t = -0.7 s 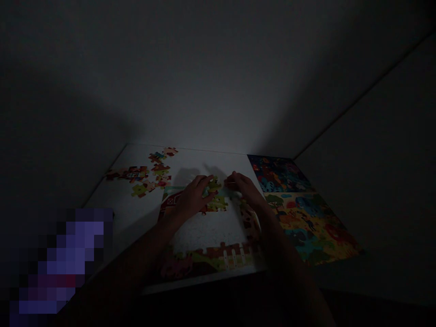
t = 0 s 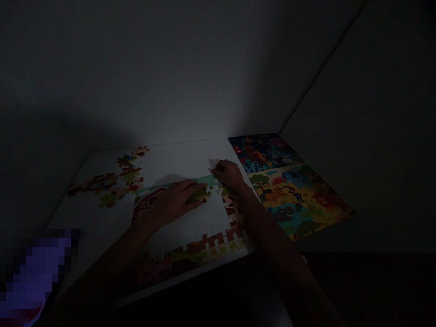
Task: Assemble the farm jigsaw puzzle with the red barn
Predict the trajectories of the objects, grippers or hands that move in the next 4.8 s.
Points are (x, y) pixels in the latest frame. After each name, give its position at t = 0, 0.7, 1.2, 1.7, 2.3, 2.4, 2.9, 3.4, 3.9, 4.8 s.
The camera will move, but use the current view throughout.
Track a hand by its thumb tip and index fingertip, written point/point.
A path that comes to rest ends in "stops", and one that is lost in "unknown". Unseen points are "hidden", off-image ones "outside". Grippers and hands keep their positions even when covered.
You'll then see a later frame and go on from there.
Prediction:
green jigsaw piece: (200, 193) (209, 194) (209, 196) (210, 195) (211, 196) (212, 196) (213, 195) (210, 192) (207, 190) (193, 193)
left hand: (202, 200)/(205, 186) (212, 201)/(214, 193) (214, 201)/(215, 191) (215, 201)/(217, 192) (215, 200)/(217, 192) (215, 201)/(217, 192) (217, 199)/(217, 194) (210, 196)/(215, 191) (206, 195)/(212, 186) (161, 207)/(170, 200)
right hand: (211, 170)/(215, 171) (210, 171)/(214, 174) (210, 171)/(214, 173) (219, 183)/(215, 174) (220, 182)/(215, 174) (220, 182)/(215, 174) (220, 183)/(215, 174) (219, 192)/(213, 174) (216, 190)/(214, 175) (215, 191)/(215, 175)

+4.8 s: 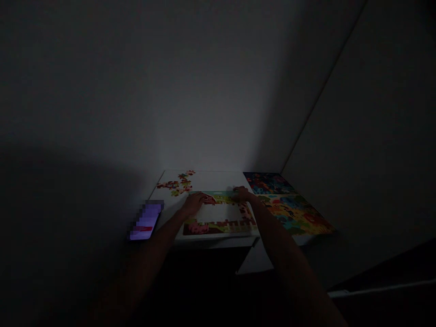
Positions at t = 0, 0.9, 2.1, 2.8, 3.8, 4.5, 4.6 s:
left hand: (203, 199)/(207, 198) (195, 206)/(199, 203) (192, 208)/(197, 203) stops

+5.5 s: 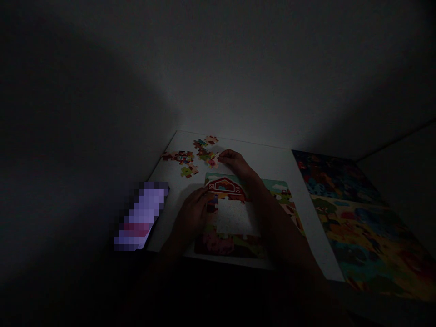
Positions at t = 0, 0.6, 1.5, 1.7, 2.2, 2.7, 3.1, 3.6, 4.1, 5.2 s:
red jigsaw piece with white markings: (182, 157) (182, 157) (182, 157) (182, 156) (191, 151) (220, 154) (226, 156) (226, 155) (228, 159) (228, 159)
dark red barn jigsaw piece: hidden hidden hidden hidden (187, 158) (187, 158) (187, 158) (187, 158) hidden (195, 149)
right hand: (219, 159)/(220, 158) (213, 162)/(215, 160) (186, 163)/(186, 154) (182, 163)/(181, 152) (189, 158)/(189, 151) (220, 155)/(224, 151) (226, 155)/(230, 155) (222, 156)/(221, 153) unknown

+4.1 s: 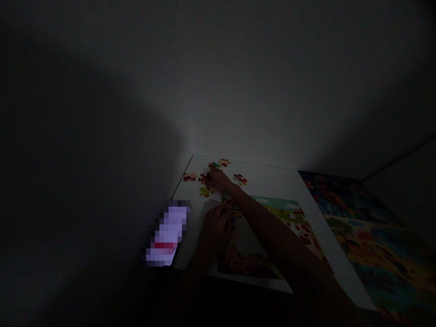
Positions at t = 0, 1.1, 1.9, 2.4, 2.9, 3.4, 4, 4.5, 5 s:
dark red barn jigsaw piece: hidden (212, 170) (241, 208) (248, 219) (249, 221) (245, 218) (256, 210) (254, 219) (245, 222)
left hand: (227, 222)/(233, 215) (228, 221)/(234, 215) (228, 221)/(234, 215) (231, 223)/(237, 214) (231, 225)/(237, 221) (232, 229)/(240, 226) (230, 228)/(238, 225) (231, 241)/(238, 235) (232, 241)/(238, 234)

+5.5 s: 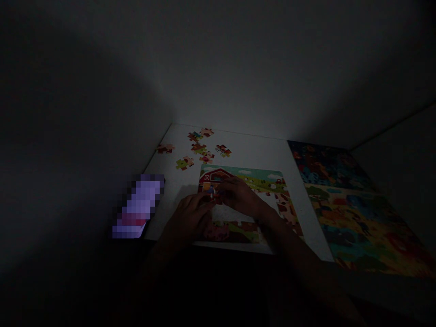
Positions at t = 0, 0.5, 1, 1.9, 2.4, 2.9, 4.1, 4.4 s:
left hand: (208, 213)/(216, 203) (208, 213)/(216, 203) (208, 212)/(215, 203) (208, 212)/(215, 204) (209, 206)/(216, 198) (219, 199)/(222, 187) (222, 198)/(224, 193) (218, 195)/(225, 195)
right hand: (218, 200)/(211, 190) (224, 206)/(216, 188) (223, 202)/(214, 186) (221, 203)/(211, 190) (229, 185)/(223, 181) (230, 186)/(225, 184) (230, 185)/(226, 183) (235, 177)/(231, 176)

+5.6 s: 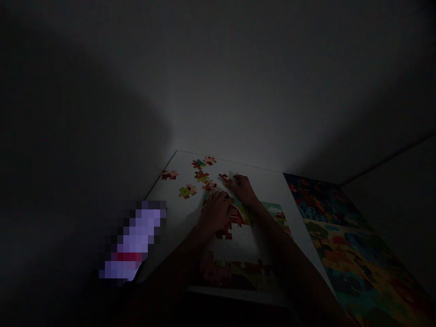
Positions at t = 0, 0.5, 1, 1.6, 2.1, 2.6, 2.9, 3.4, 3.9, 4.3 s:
red jigsaw piece with white markings: (224, 179) (225, 179) (227, 178) (240, 182) (248, 208) (246, 218) (246, 222) (241, 230) stops
left hand: (231, 207)/(233, 203) (230, 206)/(233, 202) (230, 206)/(233, 202) (230, 205)/(233, 202) (230, 205)/(233, 203) (229, 207)/(233, 206) (228, 213)/(236, 211) (226, 234)/(233, 230) stops
right hand: (225, 185)/(232, 178) (226, 186)/(229, 181) (230, 184)/(233, 180) (246, 186)/(250, 183) (253, 211)/(256, 208) (255, 220)/(257, 216) (254, 225)/(255, 219) (250, 231)/(249, 225) (248, 229)/(247, 227) (247, 231)/(244, 227)

